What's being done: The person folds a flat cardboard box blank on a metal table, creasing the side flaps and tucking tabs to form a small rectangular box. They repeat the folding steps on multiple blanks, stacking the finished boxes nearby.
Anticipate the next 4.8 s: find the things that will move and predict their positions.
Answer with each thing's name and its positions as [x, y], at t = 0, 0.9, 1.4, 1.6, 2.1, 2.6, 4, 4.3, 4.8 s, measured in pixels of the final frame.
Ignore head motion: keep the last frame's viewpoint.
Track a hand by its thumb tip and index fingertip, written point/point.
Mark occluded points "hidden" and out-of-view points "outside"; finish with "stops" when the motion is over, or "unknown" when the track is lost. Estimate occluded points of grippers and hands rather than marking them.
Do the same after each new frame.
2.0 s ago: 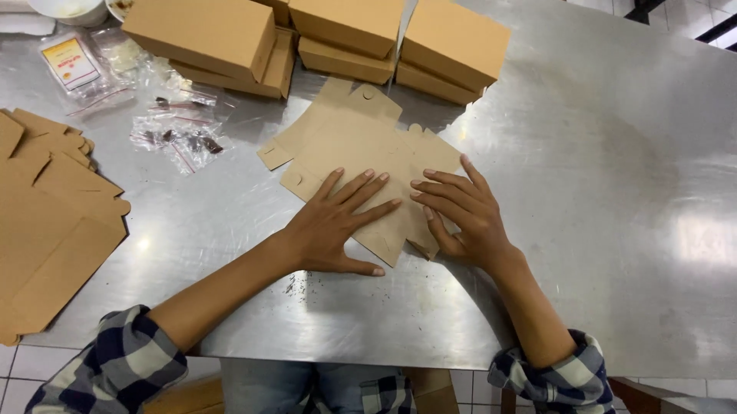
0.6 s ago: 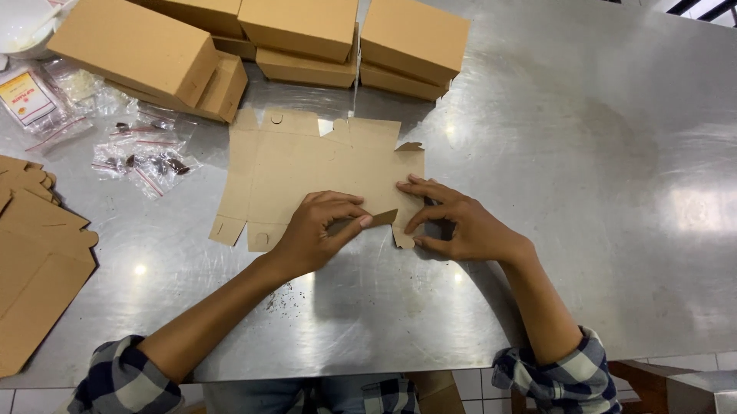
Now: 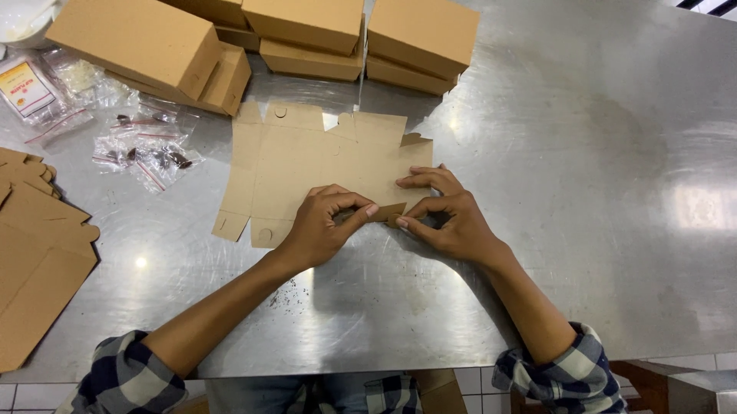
brown cardboard box blank: [330, 175] [331, 174] [330, 175] [331, 174] [331, 174] [333, 177] [389, 190] [395, 198] [407, 193]
left hand: [375, 208]/[378, 212] [377, 210]/[382, 214] [375, 208]/[379, 213] [374, 210]/[377, 214] [382, 224]/[385, 215] [382, 242]/[389, 237] [353, 264]/[352, 221] [358, 268]/[353, 230] [331, 209]/[340, 205]
right hand: [398, 223]/[403, 223] [390, 219]/[392, 218] [389, 218]/[394, 220] [387, 225]/[388, 220] [385, 223]/[392, 224] [440, 191]/[421, 177] [393, 212]/[397, 173] [392, 227]/[420, 193] [374, 243]/[387, 195]

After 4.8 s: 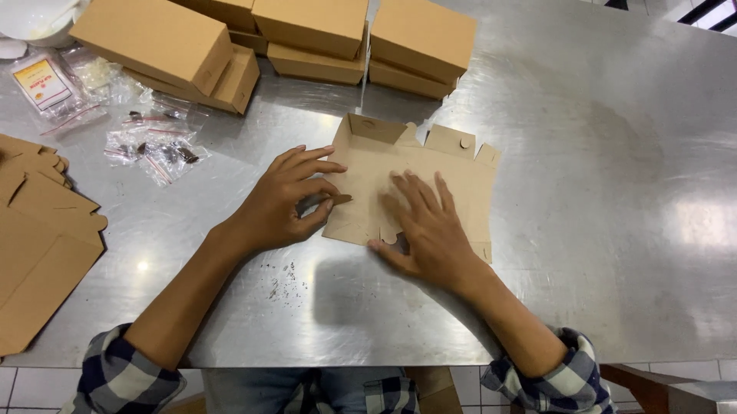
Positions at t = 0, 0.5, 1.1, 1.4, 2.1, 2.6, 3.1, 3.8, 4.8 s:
brown cardboard box blank: [405, 190] [407, 179] [410, 181] [411, 179] [409, 176] [409, 176] [408, 176] [405, 175] [387, 149]
left hand: [331, 204]/[340, 200] [322, 198]/[329, 194] [344, 204]/[340, 202] [348, 200]/[343, 198] [351, 211]/[348, 205] [355, 211]/[348, 207] [348, 212]/[346, 210] [349, 216]/[339, 218] [343, 195]/[337, 200]
right hand: [372, 239]/[386, 192] [370, 217]/[362, 211] [385, 196]/[370, 200] [387, 194]/[372, 201] [373, 203]/[364, 207] [370, 204]/[361, 208] [367, 206]/[358, 204] [369, 207]/[364, 199] [402, 202]/[412, 186]

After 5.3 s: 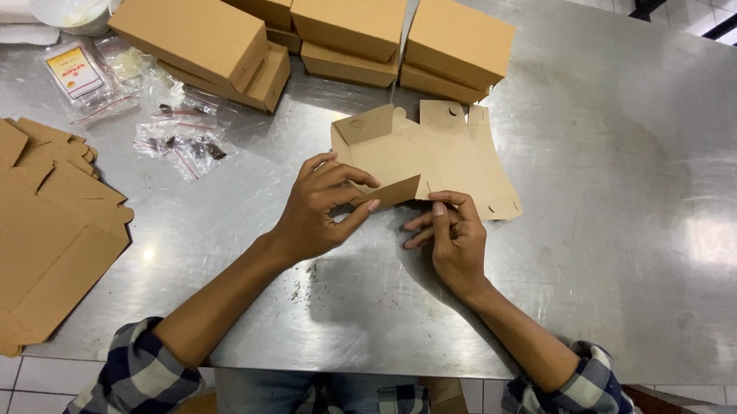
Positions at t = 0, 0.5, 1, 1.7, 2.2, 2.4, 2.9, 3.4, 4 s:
brown cardboard box blank: [421, 158] [427, 185] [421, 165] [430, 180] [432, 178] [429, 171] [430, 170] [422, 170] [421, 162]
left hand: [376, 204]/[370, 208] [384, 239]/[393, 226] [386, 215]/[389, 209] [390, 223]/[390, 223] [387, 227]/[391, 224] [390, 231]/[397, 229] [390, 229]/[391, 228] [391, 229]/[394, 228] [390, 227]/[395, 222]
right hand: [442, 206]/[434, 194] [391, 234]/[382, 228] [399, 238]/[389, 230] [409, 231]/[416, 221] [410, 229]/[416, 222] [402, 235]/[409, 234] [407, 237]/[413, 236] [403, 234]/[405, 236] [405, 228]/[414, 222]

